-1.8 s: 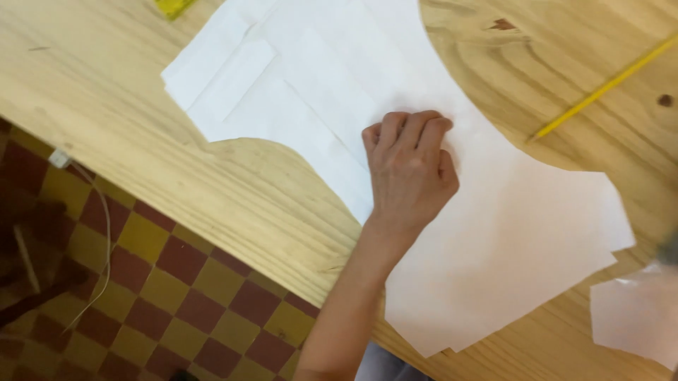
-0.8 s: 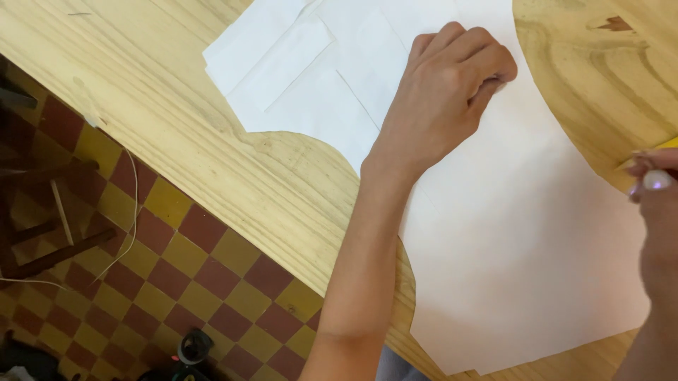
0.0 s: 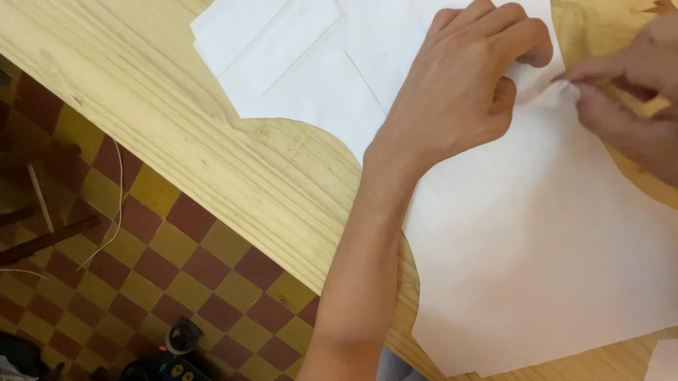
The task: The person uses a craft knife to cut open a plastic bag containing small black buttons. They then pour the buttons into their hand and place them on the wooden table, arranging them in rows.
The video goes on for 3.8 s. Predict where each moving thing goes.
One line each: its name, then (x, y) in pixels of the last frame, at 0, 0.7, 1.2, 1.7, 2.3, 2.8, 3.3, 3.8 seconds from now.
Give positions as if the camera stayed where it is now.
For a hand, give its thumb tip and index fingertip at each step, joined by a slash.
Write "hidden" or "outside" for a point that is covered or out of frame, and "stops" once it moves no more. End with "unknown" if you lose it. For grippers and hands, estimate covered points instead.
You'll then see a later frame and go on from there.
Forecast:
small yellow seam ripper: hidden hidden hidden (600, 120) (525, 54) (528, 62) stops
white fabric cutout: (664, 362) (664, 362) (664, 362) (664, 362) (664, 362) (664, 362) (664, 362) outside
left hand: (474, 97)/(527, 75) (476, 100)/(512, 79) (466, 92)/(533, 69) (377, 33)/outside (479, 42)/(522, 24) (569, 372)/(578, 367) outside outside
right hand: (580, 94)/(559, 81) outside/(609, 3) (587, 130)/(578, 113) (592, 65)/(570, 42) (633, 206)/(653, 169) outside outside outside

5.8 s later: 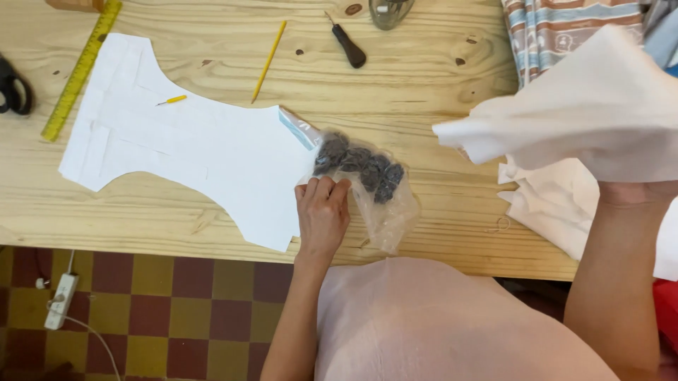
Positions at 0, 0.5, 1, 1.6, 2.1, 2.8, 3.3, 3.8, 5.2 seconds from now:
clear plastic bag of black buttons: (366, 180) (365, 182) (365, 182) (371, 177) (369, 177) (371, 175) (373, 176) (370, 178) (424, 156)
blue and brown striped fabric scrap: hidden (483, 132) (483, 132) (483, 132) (480, 130) (569, 50) (537, 48) stops
bunch of white fabric scraps: (553, 201) (553, 201) (553, 201) (553, 201) (553, 201) (553, 201) (576, 186) (567, 198) (567, 198)
left hand: (342, 187)/(348, 186) (344, 189)/(350, 189) (336, 189)/(350, 188) (340, 186)/(355, 183) (348, 183)/(354, 182) (341, 185)/(355, 179) (341, 185)/(357, 182) (342, 178)/(357, 177) (403, 139)/(406, 135)

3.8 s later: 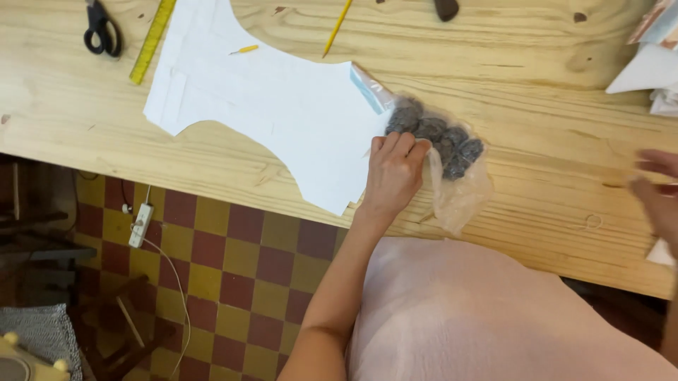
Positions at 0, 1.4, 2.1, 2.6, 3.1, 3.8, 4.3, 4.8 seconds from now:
clear plastic bag of black buttons: (440, 150) (509, 128) (505, 138) (502, 150) (495, 147) (490, 146) (496, 144) (496, 144)
black thread snips: hidden hidden hidden outside outside outside (504, 83) (609, 172)
left hand: (409, 147)/(426, 147) (487, 109)/(491, 104) (465, 174)/(471, 154) (480, 98)/(470, 97) outside outside (453, 101)/(449, 87) (441, 167)/(439, 164)
right hand: (634, 179)/(641, 155) (541, 166)/(535, 158) (478, 196)/(491, 176) (476, 204)/(481, 180) (482, 191)/(480, 176) (499, 170)/(494, 160) (519, 173)/(500, 139) (606, 151)/(578, 151)

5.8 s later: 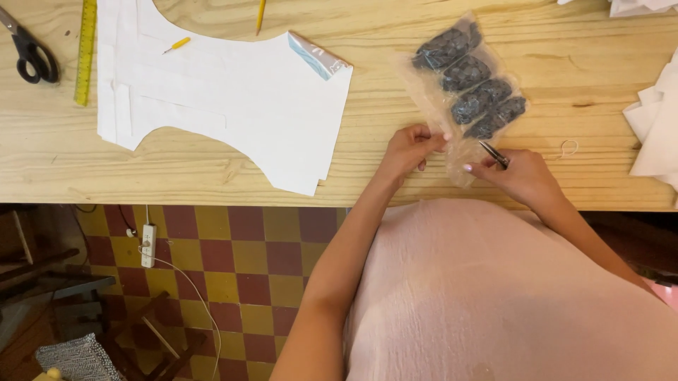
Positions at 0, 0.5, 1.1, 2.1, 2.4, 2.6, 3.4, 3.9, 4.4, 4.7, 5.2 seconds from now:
clear plastic bag of black buttons: (464, 93) (472, 100) (466, 99) (470, 61) (481, 55) (480, 56) (431, 108) (437, 98) (440, 96) (438, 98) (434, 97)
black thread snips: (496, 156) (541, 165) (536, 163) (492, 76) (504, 98) (511, 102) (503, 102) (508, 113) (489, 132) (496, 129) (494, 126)
left hand: (447, 139)/(441, 142) (445, 142)/(448, 142) (464, 161)/(460, 154) (466, 152)/(454, 154) (467, 131)/(451, 134) (478, 122)/(462, 131) (412, 143)/(416, 140) (428, 149)/(434, 144) (461, 151)/(462, 144) (447, 159)/(438, 150) (446, 149)/(437, 147)
right hand: (469, 167)/(486, 177) (508, 176)/(521, 186) (500, 173)/(509, 181) (468, 90)/(474, 86) (476, 114)/(480, 112) (482, 114)/(479, 122) (484, 120)/(482, 105) (512, 96)/(485, 113) (471, 150)/(478, 155) (482, 150)/(476, 149) (474, 148)/(471, 145)

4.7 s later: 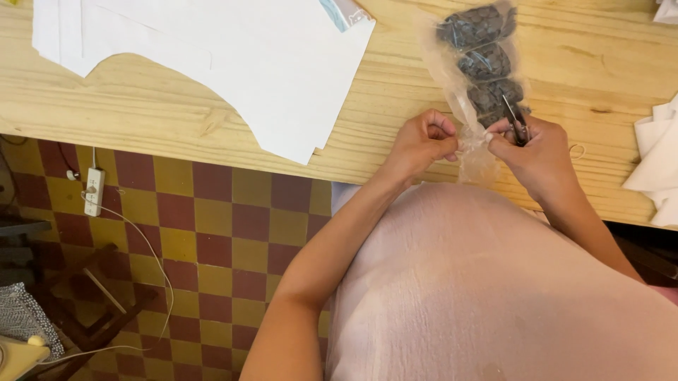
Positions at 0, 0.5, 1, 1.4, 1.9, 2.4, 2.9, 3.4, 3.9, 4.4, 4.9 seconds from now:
black thread snips: (516, 121) (517, 117) (532, 115) (534, 134) (557, 136) (536, 139) (526, 130) (535, 135) (525, 130) (531, 136) (530, 134)
left hand: (457, 145)/(450, 134) (460, 134)/(452, 131) (471, 111)/(486, 118) (494, 106)/(481, 108) (496, 109)/(492, 127) (510, 123)/(499, 125) (505, 121)/(499, 126) (495, 133)/(492, 125) (497, 123)/(492, 127) (495, 120)/(490, 128) (494, 118)/(491, 127)
right hand: (497, 142)/(491, 139) (490, 138)/(487, 134) (504, 128)/(498, 133) (508, 138)/(512, 134) (526, 146)/(531, 148) (530, 140)/(533, 130) (522, 140)/(539, 137) (530, 138)/(538, 141) (524, 140)/(537, 130) (522, 139)/(530, 135) (519, 140)/(526, 127)

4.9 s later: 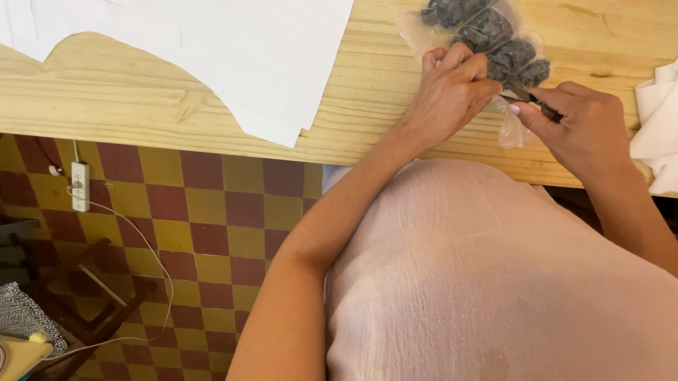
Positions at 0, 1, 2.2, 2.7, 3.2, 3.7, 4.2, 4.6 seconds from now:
clear plastic bag of black buttons: (482, 42) (483, 43) (485, 38) (485, 34) (488, 36) (494, 27) (490, 22) (487, 32)
black thread snips: (533, 102) (538, 102) (540, 78) (545, 61) (654, 18) (630, 57) (573, 72) (571, 71)
left hand: (496, 85)/(493, 96) (499, 81)/(494, 92) (501, 80)/(501, 85) (500, 77)/(488, 90) (503, 71)/(500, 78) (516, 78)/(509, 79) (516, 69)/(511, 78) (506, 82)/(504, 74)
right hand: (521, 109)/(528, 94) (524, 103)/(528, 100) (512, 85)/(521, 86) (521, 73)/(528, 86) (620, 17)/(600, 43) (588, 64)/(588, 50) (530, 80)/(538, 70) (533, 84)/(541, 74)

